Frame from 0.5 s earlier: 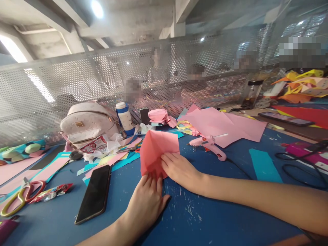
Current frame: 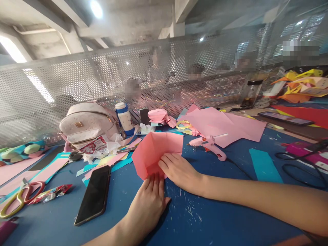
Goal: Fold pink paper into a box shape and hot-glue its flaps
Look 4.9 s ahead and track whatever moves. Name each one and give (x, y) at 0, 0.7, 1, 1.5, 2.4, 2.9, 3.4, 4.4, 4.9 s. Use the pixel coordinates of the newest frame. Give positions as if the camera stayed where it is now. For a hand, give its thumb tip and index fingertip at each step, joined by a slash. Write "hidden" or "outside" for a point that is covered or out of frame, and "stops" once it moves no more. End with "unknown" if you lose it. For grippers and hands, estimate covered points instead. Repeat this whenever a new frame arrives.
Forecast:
creased pink paper box piece: (155, 154) (156, 157) (155, 156) (157, 153) (157, 151) (156, 153) (155, 153) (157, 151) (164, 164)
left hand: (169, 195)/(163, 177) (168, 196)/(163, 176) (168, 196)/(163, 178) (167, 195)/(163, 178) (140, 166)/(143, 173) (158, 183)/(160, 186) (150, 177)/(154, 181) (160, 185)/(161, 185) (155, 192)/(161, 190)
right hand: (165, 166)/(162, 166) (170, 170)/(170, 175) (167, 177)/(166, 180) (171, 175)/(165, 173) (165, 172)/(163, 174) (165, 170)/(166, 174) (170, 181)/(178, 183) (161, 183)/(162, 189) unknown

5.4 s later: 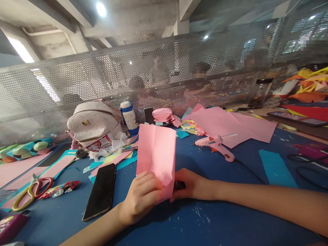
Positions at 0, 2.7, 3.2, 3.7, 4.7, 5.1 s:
creased pink paper box piece: (157, 157) (147, 202) (163, 207) (138, 167) (138, 139) (139, 143)
right hand: (169, 200)/(167, 195) (169, 182)/(170, 185) (168, 179)/(170, 187) (168, 176)/(169, 191) (154, 135)/(152, 133) (156, 135)/(157, 140)

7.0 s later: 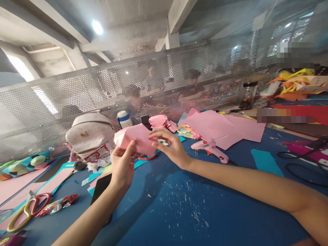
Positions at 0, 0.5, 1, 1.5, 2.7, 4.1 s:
creased pink paper box piece: (136, 139) (144, 151) (134, 152) (129, 150) (131, 149) (145, 142)
left hand: (136, 141)/(135, 138) (160, 158)/(154, 150) (148, 150)/(142, 144) (147, 150)/(143, 146) (150, 152)/(144, 146) (147, 147)/(148, 144)
right hand: (152, 143)/(150, 139) (153, 144)/(148, 143) (151, 145)/(148, 143) (152, 143)/(152, 146) (150, 146)/(150, 147) (149, 161)/(146, 123)

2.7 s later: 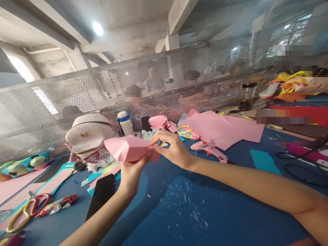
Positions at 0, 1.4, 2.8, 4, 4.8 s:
creased pink paper box piece: (131, 149) (145, 142) (164, 184) (163, 171) (165, 161)
left hand: (150, 152)/(144, 147) (146, 148)/(148, 145) (177, 214)/(177, 193) (168, 199)/(176, 193) (163, 192)/(170, 185)
right hand: (150, 146)/(150, 147) (149, 162)/(146, 124) (184, 143)/(173, 139) (181, 184)/(185, 184) (179, 187)/(178, 186)

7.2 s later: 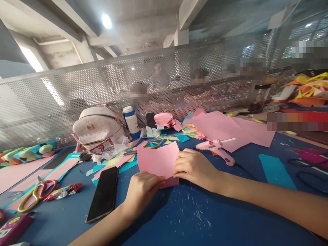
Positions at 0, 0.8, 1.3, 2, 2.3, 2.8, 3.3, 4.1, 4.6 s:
creased pink paper box piece: (159, 162) (160, 163) (155, 147) (163, 179) (163, 169) (164, 163) (163, 162) (164, 161) (164, 158)
left hand: (164, 181)/(167, 179) (158, 173)/(158, 176) (158, 180)/(165, 178) (168, 203)/(169, 188) (170, 201)/(172, 183) (170, 202)/(171, 184) (171, 203)/(169, 184) (164, 192)/(160, 177) (158, 178)/(160, 166)
right hand: (174, 174)/(177, 177) (174, 168)/(176, 172) (174, 173)/(176, 177) (188, 201)/(175, 192) (176, 193)/(168, 185) (177, 194)/(166, 181) (178, 195)/(169, 183) (168, 200)/(161, 181) (168, 200)/(162, 181)

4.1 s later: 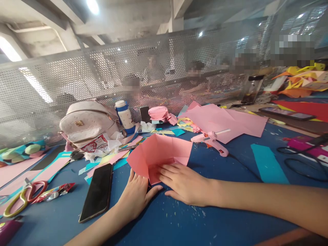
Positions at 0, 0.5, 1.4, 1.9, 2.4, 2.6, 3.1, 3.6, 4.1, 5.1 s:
creased pink paper box piece: (159, 156) (159, 153) (158, 156) (163, 153) (162, 154) (163, 155) (164, 153) (166, 153) (164, 152) (159, 159)
left hand: (159, 186)/(155, 171) (153, 173)/(155, 161) (142, 171)/(146, 157) (151, 167)/(156, 155) unknown
right hand: (163, 194)/(156, 176) (163, 194)/(157, 176) (164, 195)/(156, 176) (165, 196)/(157, 177) (164, 196)/(158, 178) (165, 196)/(158, 179) (165, 196)/(158, 179) (165, 196)/(155, 180) (164, 196)/(157, 181) (176, 219)/(186, 209)

